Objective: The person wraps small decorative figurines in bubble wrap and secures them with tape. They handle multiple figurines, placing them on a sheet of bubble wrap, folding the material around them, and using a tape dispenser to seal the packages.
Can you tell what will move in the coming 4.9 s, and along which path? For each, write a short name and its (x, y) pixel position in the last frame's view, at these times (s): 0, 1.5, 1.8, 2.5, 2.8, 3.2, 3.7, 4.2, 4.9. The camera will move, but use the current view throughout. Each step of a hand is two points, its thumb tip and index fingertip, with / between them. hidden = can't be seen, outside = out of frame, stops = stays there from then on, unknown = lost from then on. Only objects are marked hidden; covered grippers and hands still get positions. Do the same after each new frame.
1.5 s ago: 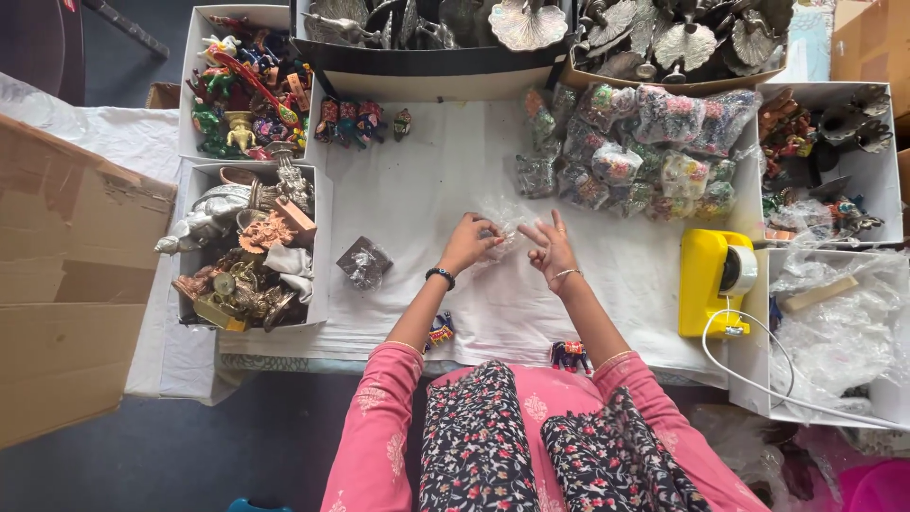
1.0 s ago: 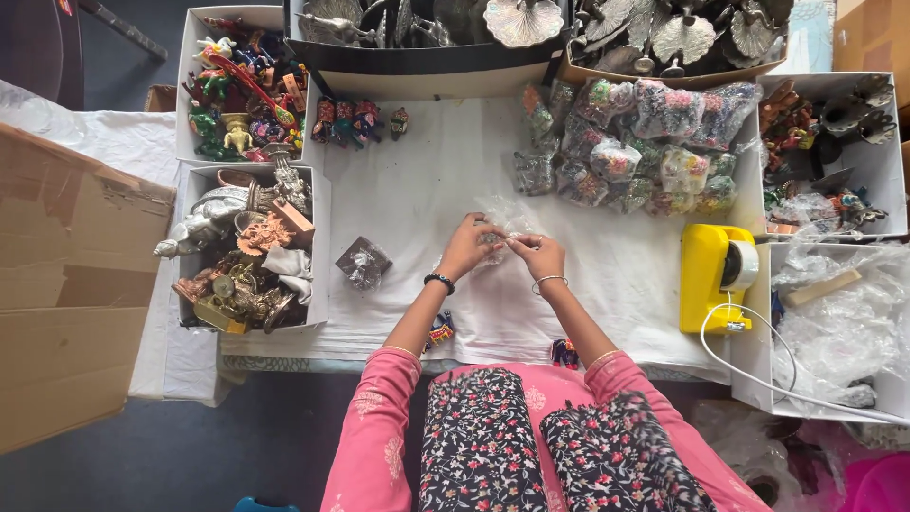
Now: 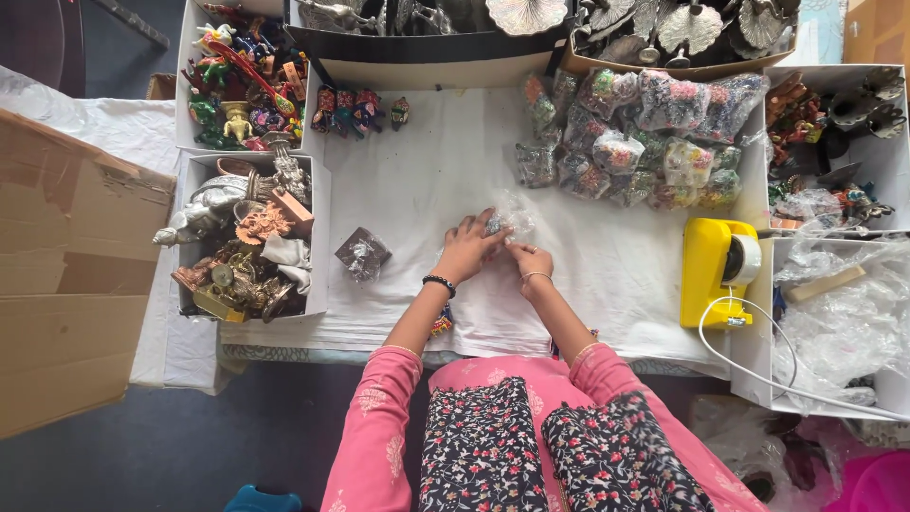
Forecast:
small colourful figurine in bubble wrap: (503, 228) (487, 238) (491, 231) (492, 237) (487, 235) (487, 248) (487, 247) (489, 255) (472, 252)
left hand: (489, 254)/(511, 230) (469, 258)/(468, 253) (482, 261)/(483, 247) (483, 220)/(484, 231) (499, 265)/(466, 222) (499, 275)/(481, 218) (497, 279)/(472, 217) (499, 280)/(485, 238) (485, 262)/(468, 235)
right hand: (506, 242)/(507, 244) (496, 281)/(491, 264) (498, 252)/(508, 232) (498, 234)/(505, 225) (507, 255)/(520, 228) (502, 241)/(506, 222) (518, 224)/(524, 226) (518, 225)/(503, 229) (504, 269)/(482, 250)

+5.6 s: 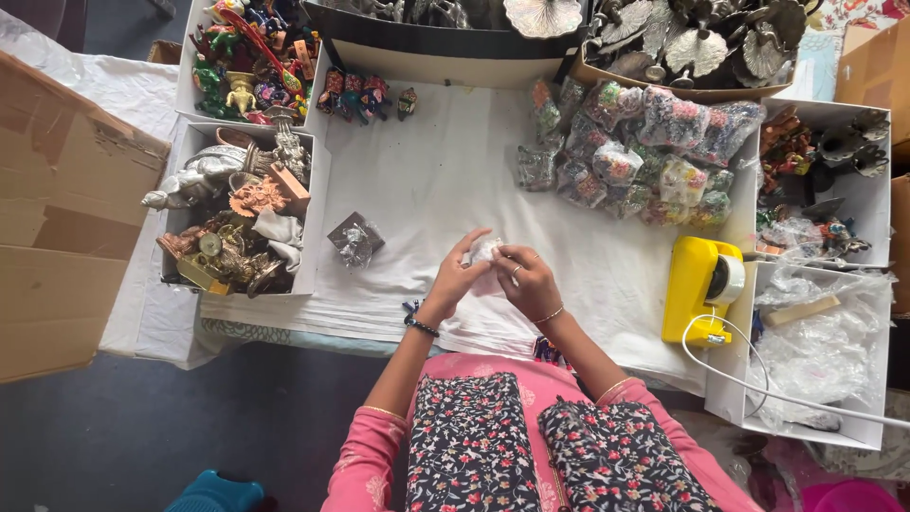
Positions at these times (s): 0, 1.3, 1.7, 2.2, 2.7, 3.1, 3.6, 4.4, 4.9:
small colourful figurine in bubble wrap: (485, 257) (511, 233) (509, 235) (500, 237) (494, 239) (494, 240) (495, 242) (597, 232) (679, 144)
strip of clear tape: hidden hidden (706, 357) (700, 368) (543, 283) (502, 242) hidden hidden hidden
left hand: (487, 267)/(490, 235) (510, 248)/(515, 233) (506, 248)/(512, 233) (499, 252)/(504, 235) (498, 250)/(497, 235) (492, 253)/(498, 236) (488, 246)/(490, 226) (455, 248)/(466, 247) (434, 257)/(446, 249)
right hand: (498, 265)/(496, 254) (725, 350)/(718, 354) (708, 362)/(703, 364) (696, 374)/(702, 376) (540, 296)/(552, 263) (496, 249)/(509, 234) (496, 274)/(522, 267) (608, 237)/(596, 238) (681, 141)/(682, 164)

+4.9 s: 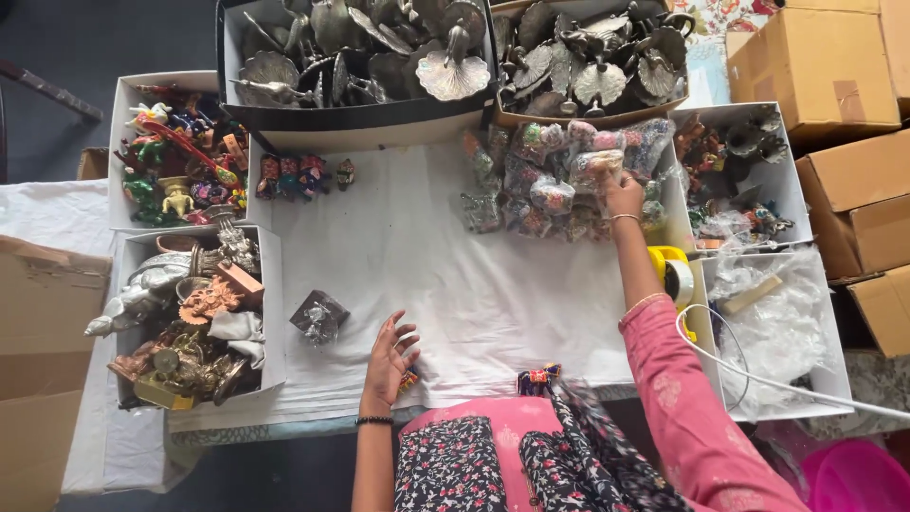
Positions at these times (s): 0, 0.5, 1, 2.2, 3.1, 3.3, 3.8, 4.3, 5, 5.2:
small colourful figurine in bubble wrap: (597, 169) (567, 162) (528, 166) stops
small dark painted elephant figurine: (344, 174) (344, 174) (344, 174) (526, 328) (500, 345) stops
clear bubble wrap sheet: hidden hidden hidden hidden (727, 278) (725, 272) (704, 258) (557, 292) (471, 294) (454, 296)
left hand: (389, 325)/(401, 313) (389, 319)/(403, 308) (377, 222)/(372, 219) (534, 342)/(536, 319) (725, 309)/(732, 278) (731, 298)/(735, 276) (682, 257)/(682, 231) (534, 294)/(536, 269) (420, 315)/(419, 287) (438, 318)/(441, 312)
right hand: (599, 165)/(607, 184) (575, 170)/(592, 179) (571, 307)/(577, 322) (656, 413)/(649, 405) (701, 306)/(716, 281) (712, 307)/(728, 284) (718, 306)/(749, 278) (799, 359)/(763, 352) (493, 294)/(492, 290) (472, 277)/(472, 268)

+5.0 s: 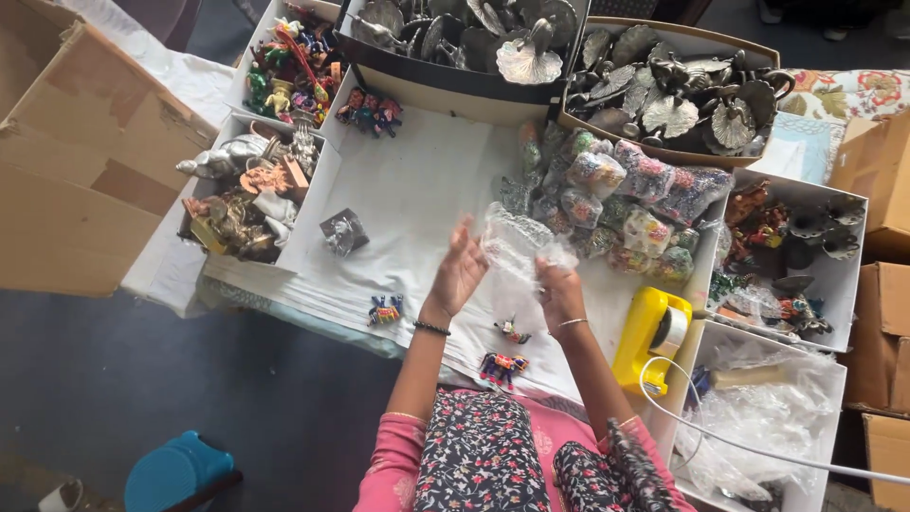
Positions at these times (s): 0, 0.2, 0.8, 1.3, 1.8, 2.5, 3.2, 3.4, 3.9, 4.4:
clear bubble wrap sheet: (520, 256) (498, 244) (464, 221) (455, 218) (456, 222) (410, 212) (420, 203) (416, 202) (409, 183) (409, 183)
left hand: (470, 241)/(479, 222) (484, 261)/(489, 259) (445, 230)/(448, 237) (435, 226)/(438, 229) (431, 240)/(435, 239) (454, 262)/(439, 256) (471, 273)/(475, 258) (480, 271)/(486, 249) (481, 274)/(493, 264) (478, 277)/(492, 263)
right hand: (539, 261)/(540, 260) (527, 236)/(530, 231) (500, 247)/(509, 242) (518, 256)/(530, 247) (534, 275)/(539, 260) (469, 257)/(476, 250) (483, 255)/(495, 237) (477, 241)/(502, 223) (534, 195)/(529, 189) (592, 52)/(622, 41)

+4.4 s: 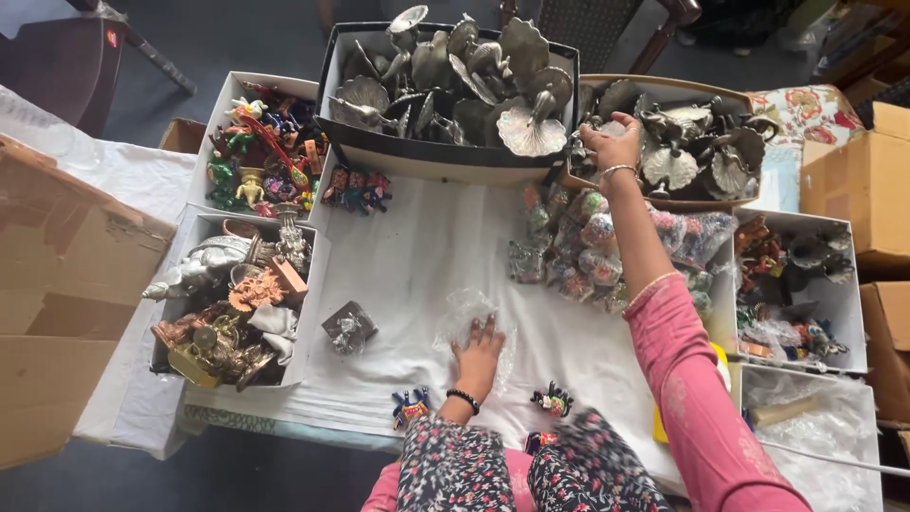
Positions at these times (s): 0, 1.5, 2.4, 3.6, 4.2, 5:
small dark painted elephant figurine: (552, 400) (552, 400) (552, 400) (551, 413) (478, 397) (495, 357)
clear bubble wrap sheet: (473, 320) (473, 320) (465, 364) (445, 378) (493, 359) (473, 388)
left hand: (489, 354)/(500, 336) (479, 340)/(469, 305) (488, 349)/(478, 328) (486, 350)/(481, 343) (529, 421)/(525, 391) (488, 414)/(497, 393)
right hand: (582, 128)/(608, 115) (520, 360)/(507, 349) (527, 342)/(538, 336) (545, 433)/(549, 393) (495, 394)/(480, 376) (494, 361)/(489, 334)

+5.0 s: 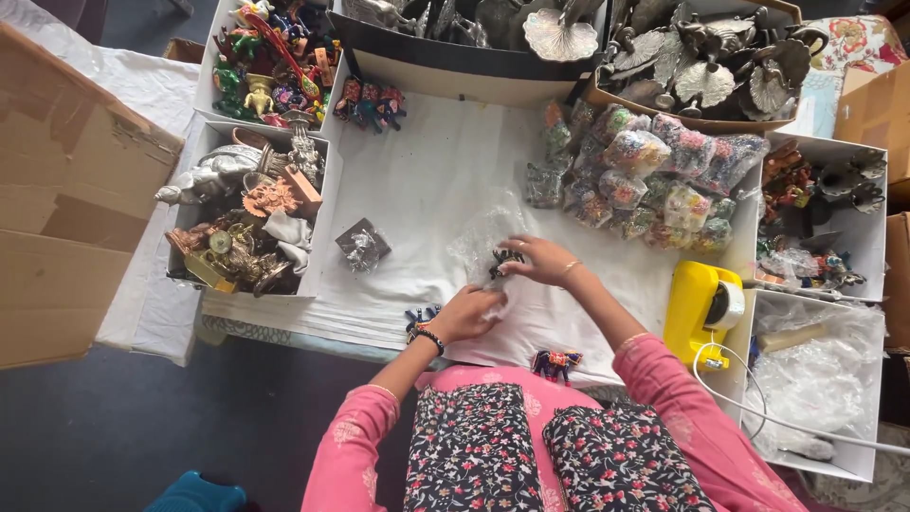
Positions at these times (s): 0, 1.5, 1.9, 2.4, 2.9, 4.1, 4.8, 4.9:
small dark painted elephant figurine: (506, 260) (502, 262) (505, 261) (513, 280) (515, 282) (505, 306) (510, 297) (500, 296)
clear bubble wrap sheet: (492, 247) (496, 250) (497, 242) (506, 263) (506, 262) (496, 278) (498, 266) (498, 265)
left hand: (495, 322)/(505, 303) (492, 251)/(492, 257) (493, 251)/(494, 251) (501, 267)/(501, 269) (502, 272)/(503, 275) (485, 292)/(475, 280) (510, 315)/(500, 292) (503, 313)/(492, 289)
right hand: (504, 271)/(500, 246) (520, 249)/(524, 243) (525, 252)/(525, 254) (534, 274)/(528, 262) (538, 276)/(530, 268) (518, 316)/(510, 298) (517, 307)/(510, 294) (516, 300)/(494, 272)

